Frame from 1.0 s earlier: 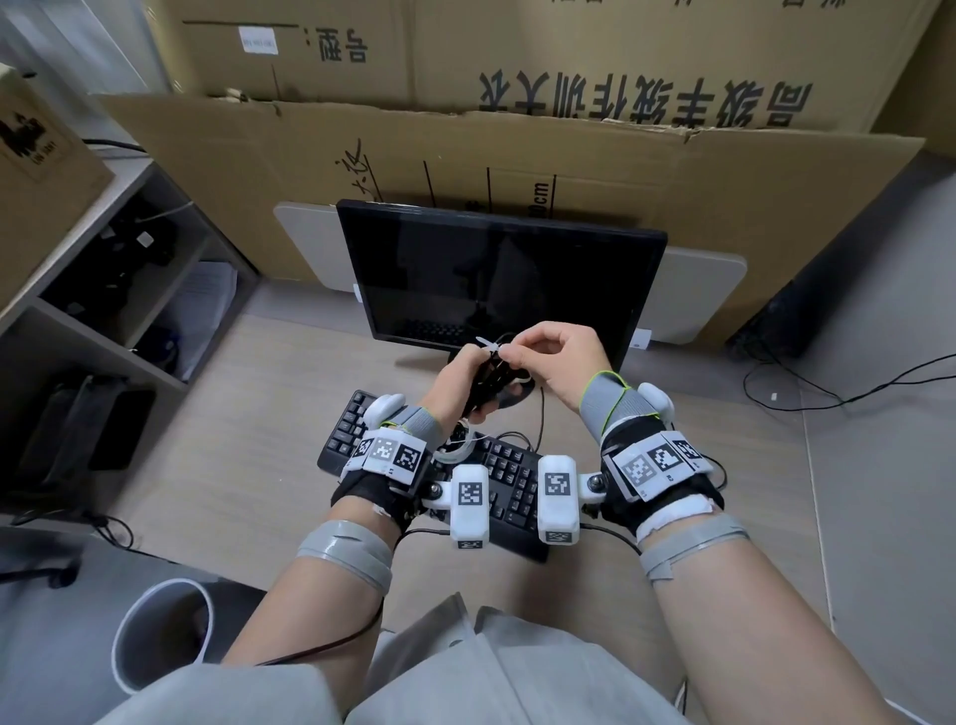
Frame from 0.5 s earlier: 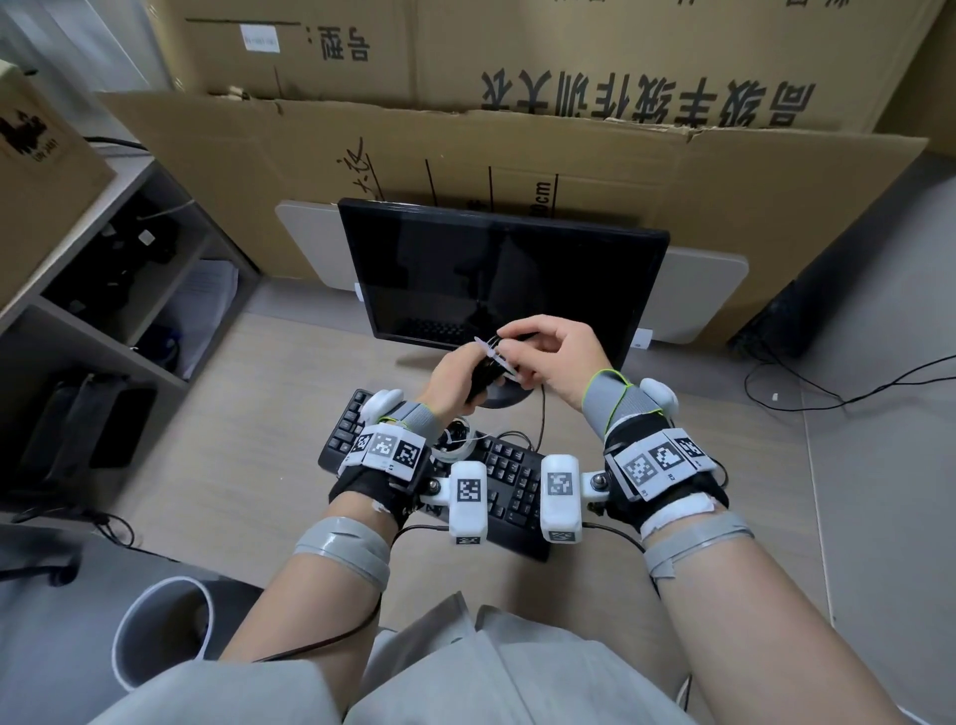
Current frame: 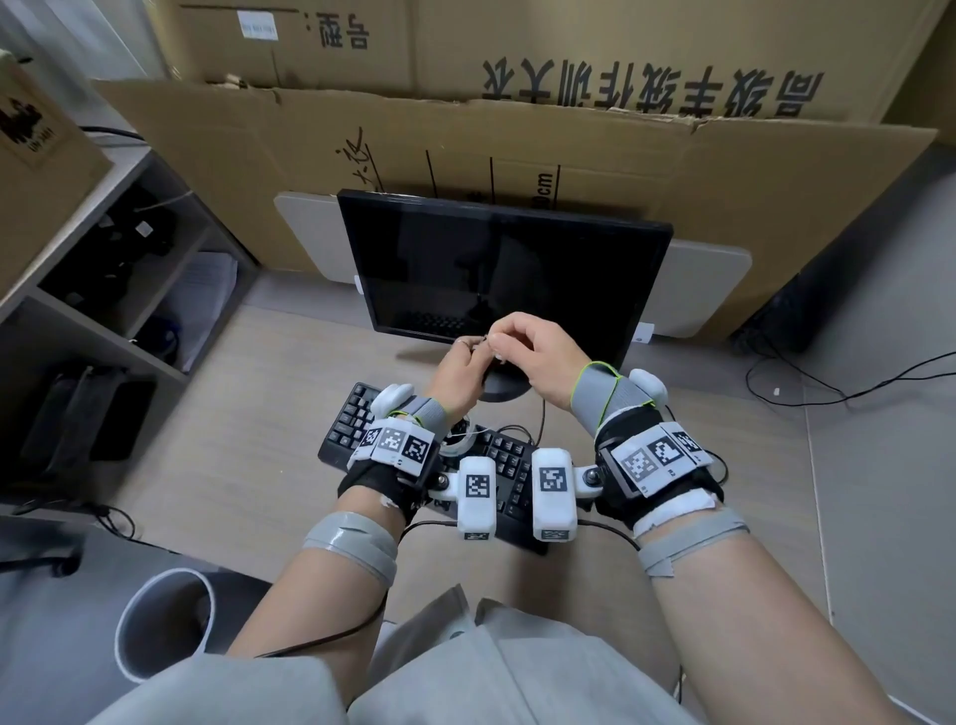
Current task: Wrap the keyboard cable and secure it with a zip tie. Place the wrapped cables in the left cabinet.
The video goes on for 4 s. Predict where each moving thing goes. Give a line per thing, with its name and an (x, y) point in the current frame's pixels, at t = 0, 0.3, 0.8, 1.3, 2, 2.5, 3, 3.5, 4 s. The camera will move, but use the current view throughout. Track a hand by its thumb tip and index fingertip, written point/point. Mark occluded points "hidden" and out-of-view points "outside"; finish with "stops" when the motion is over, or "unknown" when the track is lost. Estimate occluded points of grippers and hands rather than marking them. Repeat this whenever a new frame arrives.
coiled black cable with white zip tie: (481, 359) (471, 341) (429, 342) (428, 413) (443, 430) (437, 423) (308, 401) (202, 364) (157, 302)
coiled light grey cable: (459, 439) (459, 439) (459, 439) (459, 439) (454, 425) (448, 422) (321, 395) (213, 362) (164, 298)
left hand: (495, 334)/(496, 353) (465, 332)/(474, 347) (436, 351)/(437, 349) (431, 413)/(424, 413) (438, 402)/(418, 419) (435, 409)/(427, 410) (311, 384)/(326, 390) (198, 343)/(226, 359) (139, 313)/(166, 313)
right hand: (491, 340)/(489, 347) (505, 314)/(496, 319) (468, 353)/(466, 363) (459, 377)/(457, 394) (454, 427)/(476, 424) (432, 414)/(461, 406) (310, 380)/(345, 379) (183, 350)/(216, 352) (138, 289)/(158, 291)

